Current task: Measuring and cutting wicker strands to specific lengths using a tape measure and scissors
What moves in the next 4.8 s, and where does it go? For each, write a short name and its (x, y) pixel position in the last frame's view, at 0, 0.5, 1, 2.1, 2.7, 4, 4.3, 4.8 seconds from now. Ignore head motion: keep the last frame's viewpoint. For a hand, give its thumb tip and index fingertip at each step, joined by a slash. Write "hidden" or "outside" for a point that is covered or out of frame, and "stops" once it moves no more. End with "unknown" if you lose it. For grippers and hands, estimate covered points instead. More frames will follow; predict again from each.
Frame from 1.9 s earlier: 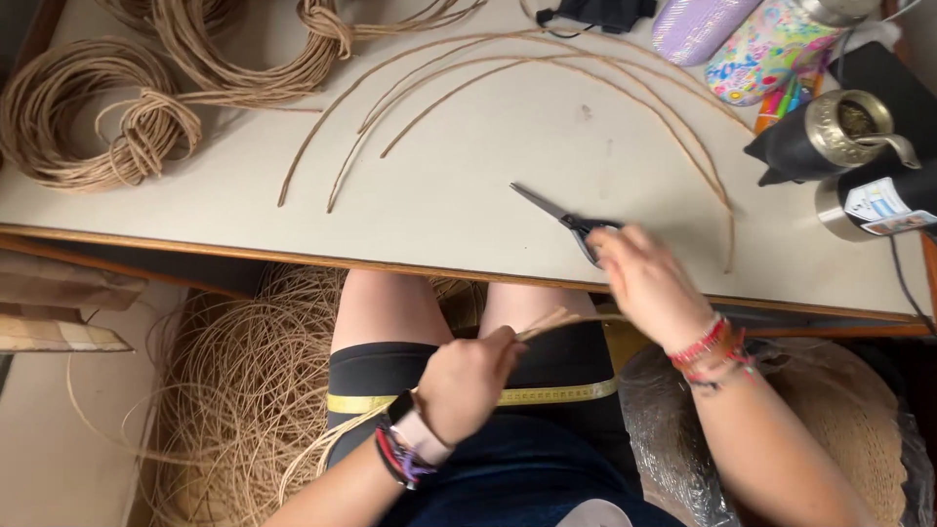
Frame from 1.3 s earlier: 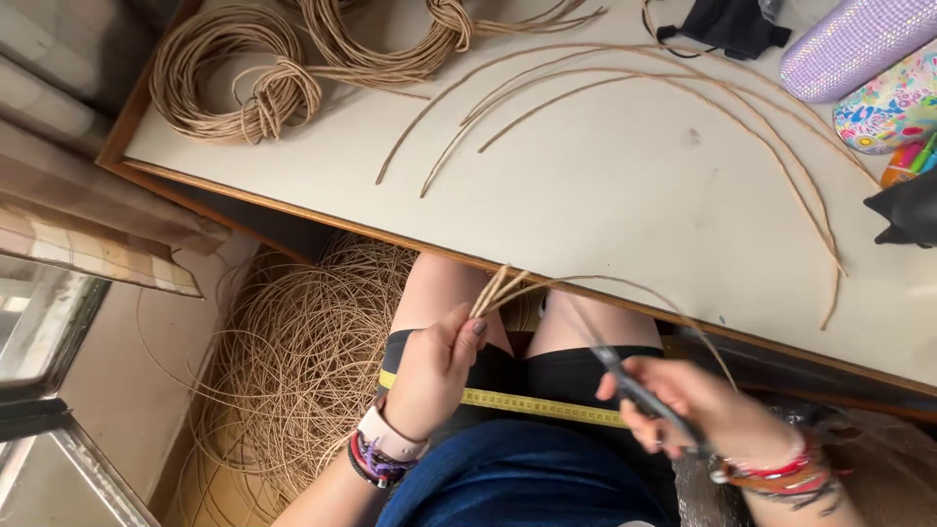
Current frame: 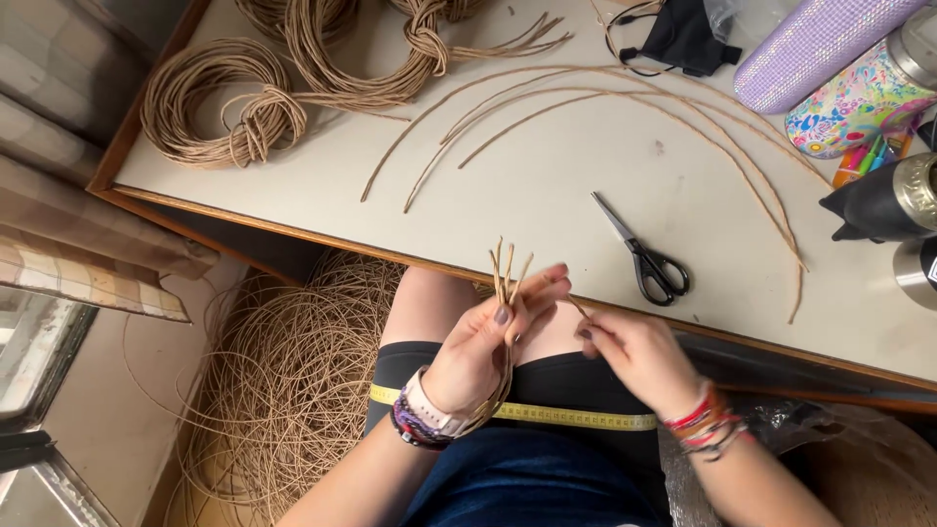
bundle of wicker strands: (505, 315) (532, 305) (496, 313) (463, 394) (445, 376) (473, 383) (562, 338) (559, 349)
left hand: (503, 302)/(511, 341) (535, 290)/(562, 300) (343, 213)/(357, 221) (566, 408)/(559, 372) (538, 369)/(542, 333) (613, 410)/(569, 378) (441, 339)/(422, 339) (484, 355)/(476, 351)
right hand: (585, 327)/(576, 325) (547, 339)/(549, 378) (611, 366)/(622, 398) (600, 404)/(623, 408) (619, 399)/(641, 408) (608, 392)/(629, 404) (730, 364)/(768, 383) (695, 375)/(716, 390)

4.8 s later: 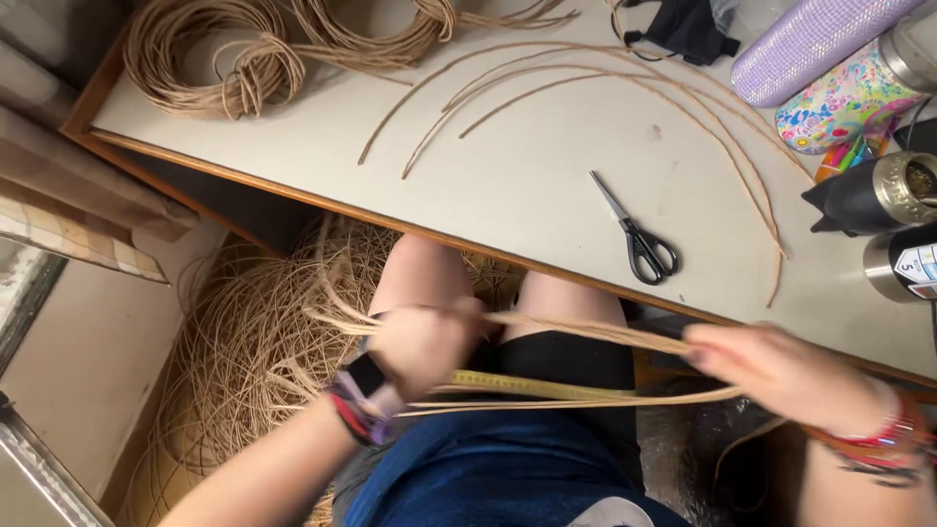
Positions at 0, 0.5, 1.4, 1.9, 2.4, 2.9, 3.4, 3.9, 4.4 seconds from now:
bundle of wicker strands: (556, 326) (560, 350) (524, 317) (486, 256) (446, 250) (366, 260) (431, 310) (448, 313) (351, 338)
left hand: (482, 329)/(472, 326) (552, 362)/(520, 354) (460, 318)/(437, 319) (560, 389)/(551, 333) (386, 280)/(380, 277) (391, 313)/(404, 307) (375, 318)/(380, 315) (420, 327)/(417, 328) (488, 362)/(473, 277)
right hand: (686, 356)/(705, 371) (631, 359)/(661, 370) (630, 324)/(659, 341) (555, 281)/(570, 307) (575, 285)/(589, 302) (499, 279)/(509, 288) (566, 307)/(576, 312) (494, 322)/(514, 318) (510, 330)/(525, 334)

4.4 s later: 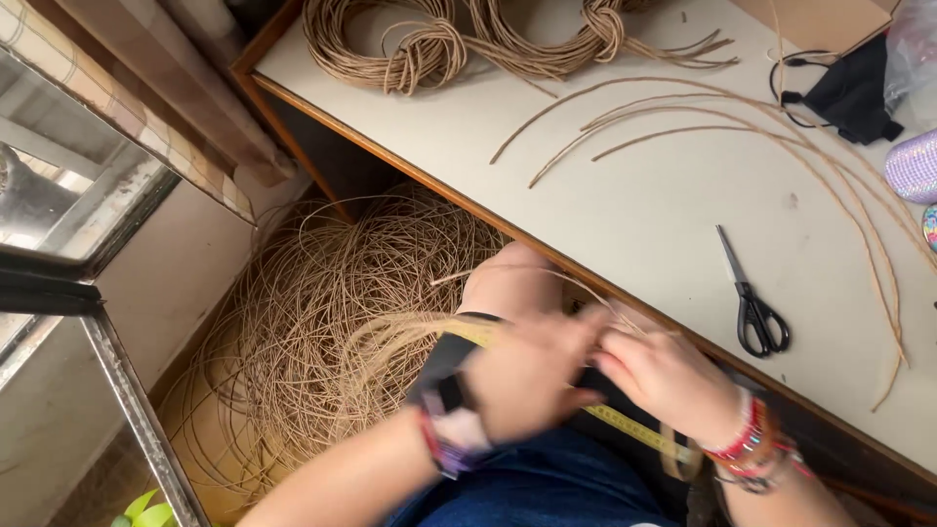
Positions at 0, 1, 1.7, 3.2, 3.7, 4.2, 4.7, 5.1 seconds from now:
black-handled scissors: (748, 299) (748, 299) (748, 299) (734, 296) (696, 407) (684, 413) (759, 300) (769, 291)
bundle of wicker strands: (447, 326) (541, 321) (461, 311) (607, 350) (576, 316) (640, 393) (655, 373) (643, 368)
left hand: (582, 388)/(592, 301) (522, 325)/(511, 324) (558, 362)/(560, 316) (624, 351)/(609, 371) (588, 318)/(590, 345) (640, 402)/(614, 422) (654, 380)/(634, 407) (640, 376)/(653, 381)
right hand: (604, 360)/(618, 368) (608, 368)/(615, 303) (659, 395)/(663, 401) (739, 336)/(759, 299) (693, 390)/(661, 415) (658, 452)/(654, 425) (748, 342)/(765, 314) (651, 366)/(632, 364)

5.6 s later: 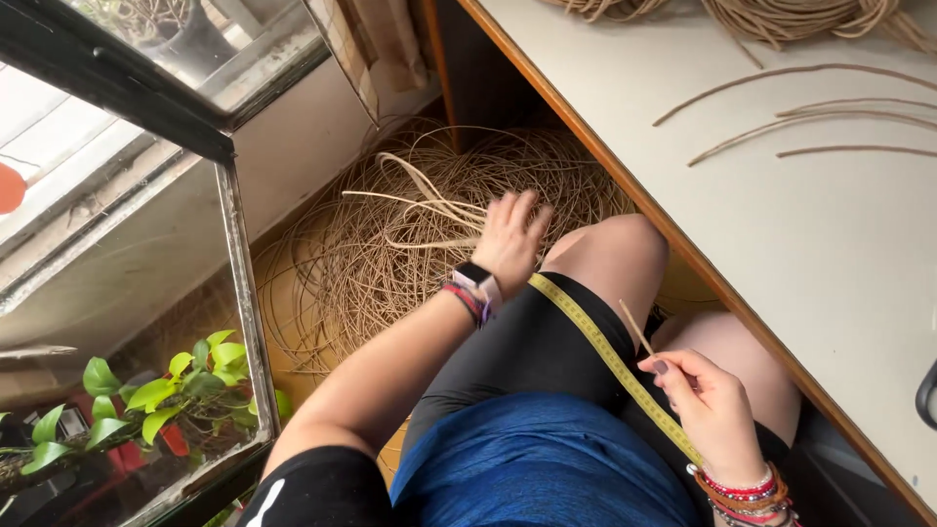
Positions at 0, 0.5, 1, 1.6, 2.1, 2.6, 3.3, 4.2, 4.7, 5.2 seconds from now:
yellow tape measure: (612, 362) (525, 299) (648, 389) (607, 365) (613, 337) (639, 351) (627, 371) (721, 491) (745, 480) (743, 486)
long wicker strand: (640, 337) (604, 346) (688, 414) (623, 357) (614, 331) (635, 342) (583, 356) (692, 474) (706, 461) (706, 466)
left hand: (536, 241)/(556, 212) (611, 361)/(605, 348) (595, 344)/(596, 352) (580, 341)/(577, 331) (596, 338)/(601, 318) (579, 292)/(574, 287) (692, 456)/(683, 421) (695, 464)/(696, 440) (657, 408)/(632, 414) (600, 361)/(585, 370)
right hand: (663, 367)/(644, 370) (631, 372)/(615, 385) (725, 441)/(697, 438) (663, 390)/(644, 410) (639, 366)/(615, 368) (689, 414)/(677, 377) (711, 475)/(693, 472) (731, 505)/(713, 500) outside outside

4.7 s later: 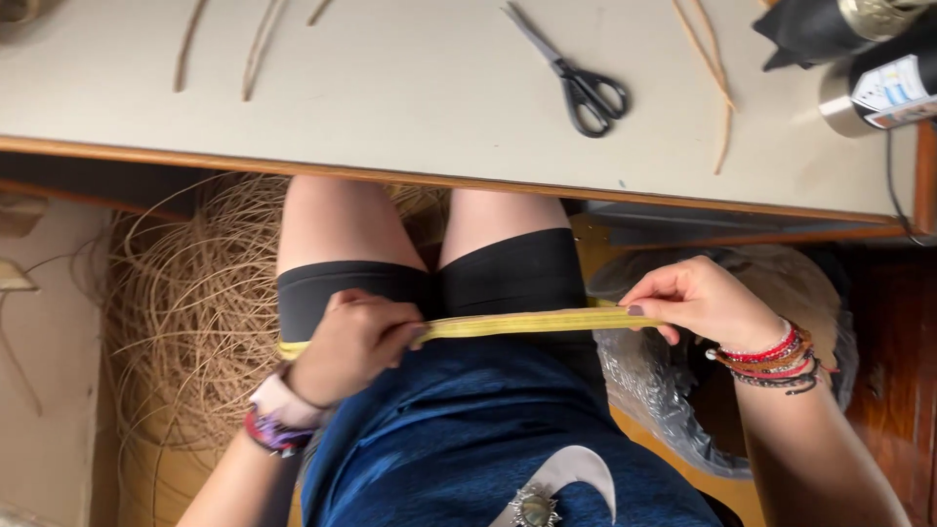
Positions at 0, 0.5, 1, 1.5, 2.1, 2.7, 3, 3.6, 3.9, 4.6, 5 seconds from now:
yellow tape measure: (505, 324) (518, 324) (506, 323) (517, 322) (346, 378) stops
long wicker strand: (505, 316) (510, 317) (499, 315) (506, 314) (572, 296) (470, 236) (433, 239) (507, 270) (496, 275) (338, 302) (427, 254)
left hand: (426, 323)/(417, 345) (362, 327)/(361, 344) (318, 335)/(321, 352) (324, 326)/(329, 344) (570, 291)/(560, 300) (458, 253)/(488, 259) (316, 209)/(335, 209) (457, 233)/(473, 222) (391, 306)/(395, 233) (497, 324)/(471, 250) (287, 269)/(268, 282)
right hand: (632, 309)/(619, 315) (651, 315)/(634, 320) (662, 314)/(647, 320) (674, 315)/(658, 317) (595, 292)/(583, 290) (486, 254)/(462, 244) (535, 275)/(510, 274) (609, 279)/(603, 290) (606, 281)/(590, 287) (515, 296)/(515, 306) (607, 270)/(590, 277)

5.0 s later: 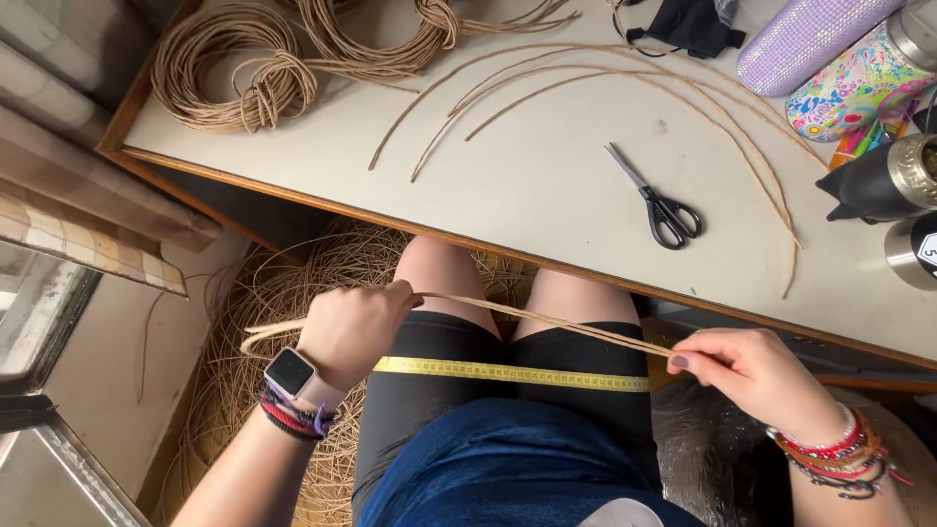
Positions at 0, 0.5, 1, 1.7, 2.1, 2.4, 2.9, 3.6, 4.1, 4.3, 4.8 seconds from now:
long wicker strand: (527, 315) (580, 326) (564, 292) (540, 302) (558, 333) (466, 350) (425, 342) (445, 349) (489, 320) (465, 313) (405, 331)
left hand: (418, 304)/(400, 312) (563, 334)/(558, 339) (555, 295)/(584, 298) (389, 195)/(406, 208) (508, 318)/(454, 240) (564, 345)/(570, 322) (541, 348)/(527, 316) (554, 362)/(565, 317) (434, 326)/(433, 321) (401, 319)/(401, 317) (419, 372)/(412, 356)
right hand: (683, 359)/(666, 364) (630, 331)/(611, 351) (570, 314)/(560, 333) (628, 343)/(626, 362) (625, 353)/(628, 367) (596, 358)/(619, 373) (595, 355)/(605, 366) (583, 352)/(593, 366) (578, 325)/(566, 343) (550, 314)/(543, 326) (495, 318)/(492, 323)

